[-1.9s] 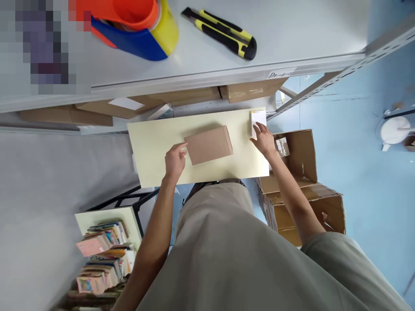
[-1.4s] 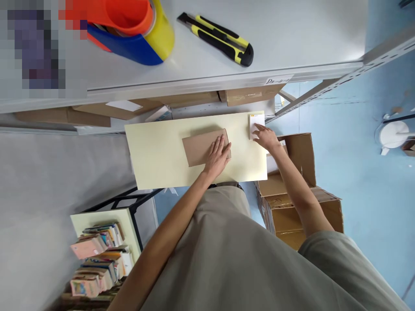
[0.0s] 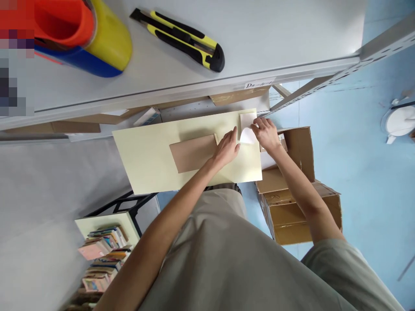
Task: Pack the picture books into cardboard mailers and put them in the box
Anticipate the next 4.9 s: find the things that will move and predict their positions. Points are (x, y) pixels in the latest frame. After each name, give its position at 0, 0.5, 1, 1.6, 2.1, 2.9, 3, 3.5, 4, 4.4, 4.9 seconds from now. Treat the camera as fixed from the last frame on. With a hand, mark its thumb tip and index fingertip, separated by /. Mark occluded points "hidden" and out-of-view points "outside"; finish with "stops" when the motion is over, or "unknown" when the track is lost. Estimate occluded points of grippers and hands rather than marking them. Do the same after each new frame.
white adhesive label: (248, 132) (249, 132) (255, 151) (228, 167) (185, 184) (65, 221) (66, 223) (92, 209) (95, 218) (109, 205) (143, 188)
left hand: (238, 144)/(237, 127) (238, 146)/(243, 128) (237, 151)/(242, 136) (208, 169)/(212, 172) (174, 188)/(178, 184) (100, 210)/(109, 206) (97, 210)/(104, 207) (108, 187)/(112, 187) (29, 158)/(48, 167) (96, 188)/(112, 180) (146, 188)/(153, 185)
right hand: (253, 128)/(249, 126) (255, 137)/(247, 134) (256, 166)/(251, 167) (236, 149)/(241, 145) (195, 159)/(205, 150) (76, 220)/(101, 207) (75, 218)/(99, 208) (115, 202)/(124, 200) (116, 213)/(128, 211) (132, 208)/(140, 205) (154, 200)/(155, 196)

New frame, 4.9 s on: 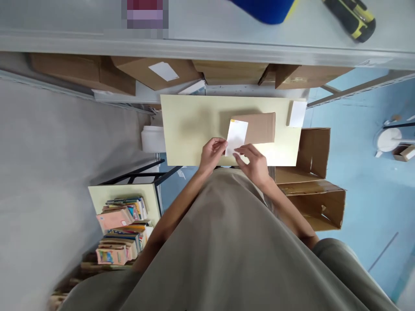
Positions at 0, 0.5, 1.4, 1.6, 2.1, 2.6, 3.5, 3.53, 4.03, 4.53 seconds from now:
white adhesive label: (236, 137) (260, 140) (257, 130) (255, 129) (251, 129) stops
left hand: (230, 141)/(224, 143) (256, 146)/(248, 145) (246, 136)/(242, 138) (240, 133)/(240, 135) (238, 132)/(239, 135) (237, 133)/(238, 135) (238, 132)/(239, 134) (238, 132)/(239, 134) (237, 133)/(238, 134) (237, 137)/(234, 134)
right hand: (235, 154)/(232, 152) (272, 129)/(266, 129) (276, 135)/(276, 140) (271, 126)/(270, 133) (264, 126)/(265, 132) (263, 128)/(264, 132) (239, 150)/(239, 133) (240, 148)/(241, 131) (243, 141)/(237, 127) (242, 140)/(234, 127)

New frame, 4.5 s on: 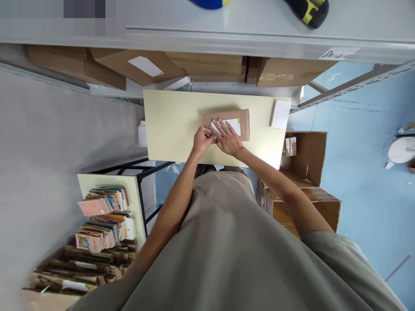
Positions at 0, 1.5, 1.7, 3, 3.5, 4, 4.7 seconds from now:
small brown cardboard mailer: (227, 125) (230, 158) (238, 159) (271, 175) (268, 163) (268, 163) hidden
white adhesive label: (228, 127) (233, 154) (245, 155) (287, 170) hidden hidden hidden
left hand: (214, 136)/(210, 133) (215, 162)/(212, 157) (226, 164)/(221, 157) (284, 169)/(281, 161) (281, 176)/(276, 169) (291, 181)/(288, 180) (124, 216)/(138, 200)
right hand: (217, 140)/(209, 125) (249, 177)/(250, 167) (263, 177)/(261, 168) (289, 179)/(284, 181) (286, 174)/(286, 181) unknown

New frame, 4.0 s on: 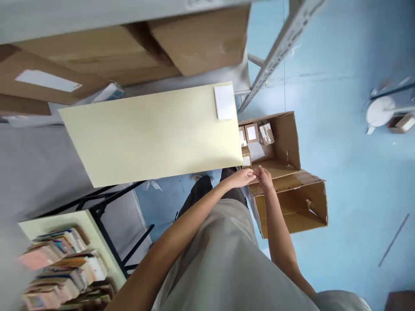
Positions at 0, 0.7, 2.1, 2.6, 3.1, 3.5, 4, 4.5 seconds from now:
pink picture book with landscape cover: (42, 299) (42, 299) (42, 299) (49, 295) (14, 310) outside outside outside
left hand: (255, 177)/(255, 177) (20, 286)/(54, 253) outside/(39, 308) outside/(46, 309) outside outside outside outside

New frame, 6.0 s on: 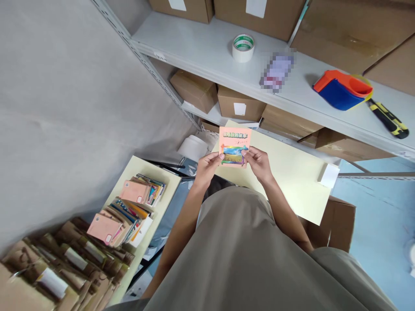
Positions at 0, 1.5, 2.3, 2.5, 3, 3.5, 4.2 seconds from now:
pink picture book with landscape cover: (234, 147) (235, 144) (231, 152) (226, 148) (233, 153) (234, 157) (230, 159)
left hand: (226, 153)/(227, 153) (235, 161)/(237, 158) (223, 156)/(220, 157) (225, 155)/(222, 156) (222, 153)/(222, 149) (222, 160)/(224, 163) (220, 165)/(219, 156)
right hand: (242, 150)/(240, 157) (233, 157)/(234, 147) (241, 150)/(237, 147) (238, 150)/(237, 144) (241, 152)/(238, 150) (241, 163)/(243, 161) (242, 162)/(239, 155)

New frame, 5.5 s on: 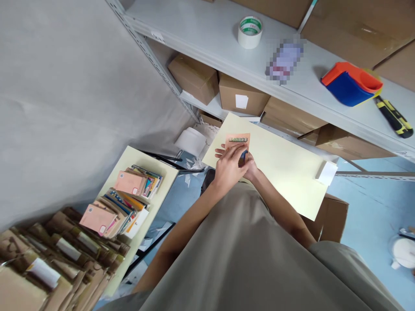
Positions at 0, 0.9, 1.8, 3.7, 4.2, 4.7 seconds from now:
pink picture book with landscape cover: (237, 149) (218, 148) (219, 156) hidden (230, 125) (230, 125)
white foam wrap sheet: hidden hidden hidden hidden (206, 143) (193, 132)
left hand: (248, 160)/(250, 147) (226, 149)/(228, 153) (213, 161)/(213, 157) (218, 149)/(217, 149) (204, 149)/(206, 150) (188, 137)/(191, 139)
right hand: (236, 147)/(219, 147) (217, 162)/(210, 159) (224, 159)/(225, 158) unknown

